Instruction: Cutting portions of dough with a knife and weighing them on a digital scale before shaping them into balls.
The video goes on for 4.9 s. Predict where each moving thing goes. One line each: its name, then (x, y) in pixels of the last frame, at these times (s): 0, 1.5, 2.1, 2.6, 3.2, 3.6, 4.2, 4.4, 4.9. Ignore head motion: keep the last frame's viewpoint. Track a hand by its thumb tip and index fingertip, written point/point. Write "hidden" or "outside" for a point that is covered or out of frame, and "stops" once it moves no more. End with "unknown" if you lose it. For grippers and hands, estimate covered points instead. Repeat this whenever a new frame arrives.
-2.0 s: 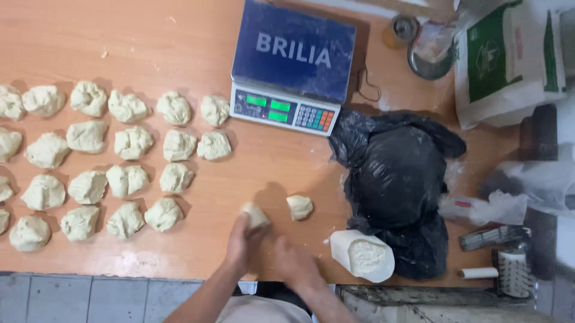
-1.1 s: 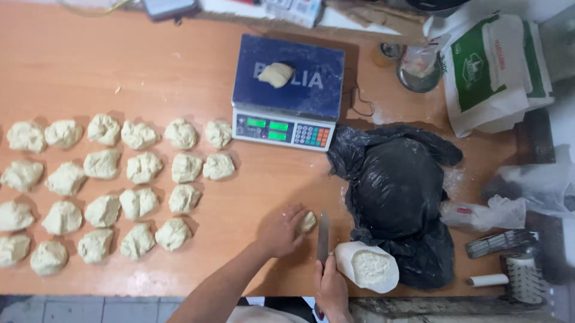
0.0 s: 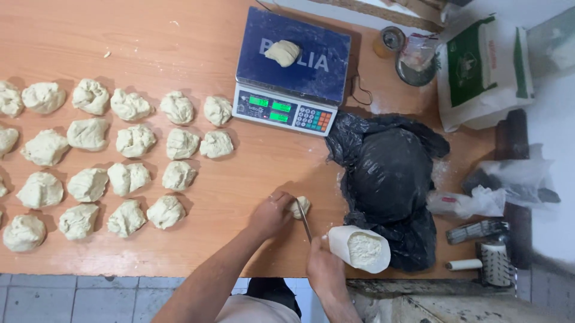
kitchen knife: (305, 224) (319, 214) (312, 222) (308, 223) (305, 196) (306, 93) (319, 225) (316, 231) (314, 216)
rounded dough portion: (282, 53) (282, 53) (282, 53) (282, 53) (282, 53) (289, 62) (229, 182) (227, 182) (222, 182)
small dough piece: (300, 207) (292, 136) (267, 124) (264, 133) (286, 199) stops
left hand: (290, 212)/(291, 198) (295, 134)/(293, 118) (273, 134)/(280, 115) (266, 147)/(258, 137) (288, 185)/(277, 147) (273, 53)/(263, 50) (234, 194)/(217, 162) (246, 213)/(244, 196) (230, 200)/(232, 177)
right hand: (315, 253)/(317, 248) (307, 230)/(313, 230) (304, 239)/(311, 240) (302, 241)/(310, 239) (297, 209)/(301, 211) (295, 107)/(300, 112) (315, 243)/(323, 239) (309, 247)/(323, 238) (289, 215)/(302, 194)

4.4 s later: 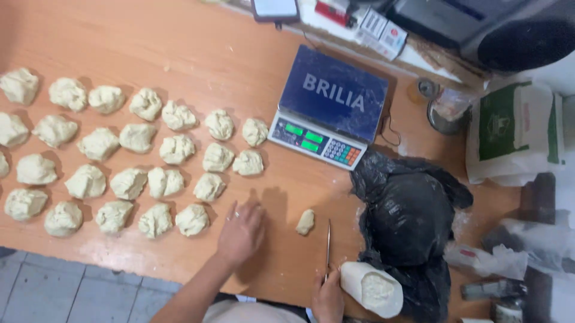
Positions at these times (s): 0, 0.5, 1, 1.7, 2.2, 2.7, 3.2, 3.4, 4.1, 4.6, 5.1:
kitchen knife: (328, 254) (327, 236) stops
rounded dough portion: (250, 194) (244, 194) (230, 196) stops
small dough piece: (305, 222) (305, 218) (313, 170) (326, 94) (323, 100) (322, 100) (270, 190) (259, 239) (182, 281) (182, 285) (199, 264)
left hand: (261, 227)/(262, 209) (247, 212)/(252, 190) (264, 260)/(271, 236) (269, 261)/(274, 238) (269, 261)/(274, 241) (269, 260)/(274, 240) (274, 238)/(253, 213) (266, 244)/(262, 226) (190, 285)/(197, 287) (181, 268)/(195, 276) (202, 266)/(201, 259)
right hand: (317, 269)/(333, 261) (302, 234)/(317, 215) (291, 147)/(288, 141) (331, 106)/(345, 90) (349, 112)/(357, 101) (327, 86)/(342, 83) (275, 192)/(275, 177) (263, 241)/(260, 231) (264, 184)/(268, 176) (185, 277)/(184, 262) (212, 230)/(200, 207)

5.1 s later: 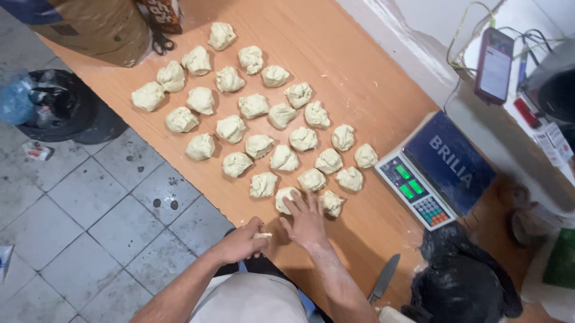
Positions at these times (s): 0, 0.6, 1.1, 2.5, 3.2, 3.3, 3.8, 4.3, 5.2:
small dough piece: (262, 236) (268, 227) (284, 201) (287, 204) (291, 218) (288, 203) (303, 195) (287, 186) (265, 188)
left hand: (267, 239)/(263, 233) (275, 216)/(273, 228) (285, 202)/(286, 201) (289, 205)/(289, 206) (293, 218)/(296, 211) (290, 206)/(292, 199) (301, 190)/(301, 190) (290, 187)/(290, 182) (268, 187)/(258, 166)
right hand: (284, 215)/(285, 191) (310, 174)/(310, 170) (298, 203)/(296, 188) (312, 168)/(318, 150) (336, 134)/(346, 119) (325, 138)/(334, 123) (327, 167)/(325, 162) (342, 151)/(349, 138) (288, 165)/(286, 157)

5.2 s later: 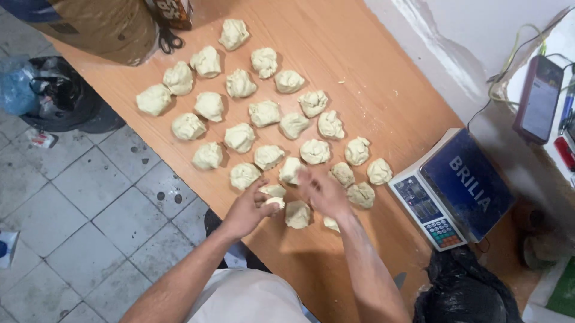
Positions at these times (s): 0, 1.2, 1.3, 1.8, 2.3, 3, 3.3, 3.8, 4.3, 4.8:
small dough piece: (274, 203) (242, 220) (239, 213) (233, 214) (223, 191) (221, 180) (239, 160) (243, 153) (258, 161) (226, 134)
left hand: (278, 203)/(268, 178) (239, 223)/(247, 220) (236, 214)/(245, 212) (228, 216)/(236, 188) (221, 192)/(223, 185) (222, 181)/(225, 178) (239, 161)/(242, 158) (245, 157)/(248, 152) (258, 159)/(248, 147) (232, 144)/(234, 142)
right hand: (301, 182)/(299, 171) (298, 177)/(312, 161) (279, 193)/(290, 169) (241, 202)/(239, 197) (246, 181)/(254, 175) (260, 164)/(270, 144) (235, 176)/(238, 152) (298, 124)/(312, 100) (269, 155)/(267, 136) (340, 79)/(341, 81)

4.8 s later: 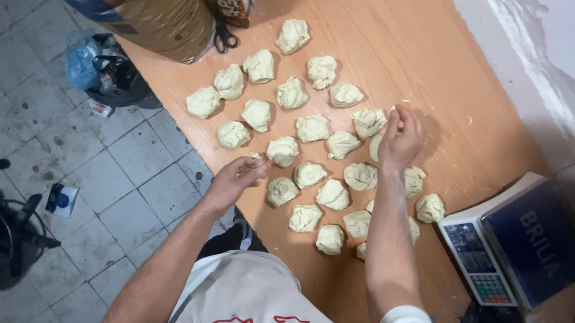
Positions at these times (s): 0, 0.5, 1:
left hand: (260, 170)/(262, 165) (247, 194)/(248, 189) (245, 192)/(245, 181)
right hand: (394, 112)/(394, 112) (330, 158)/(338, 136) (320, 175)/(341, 160)

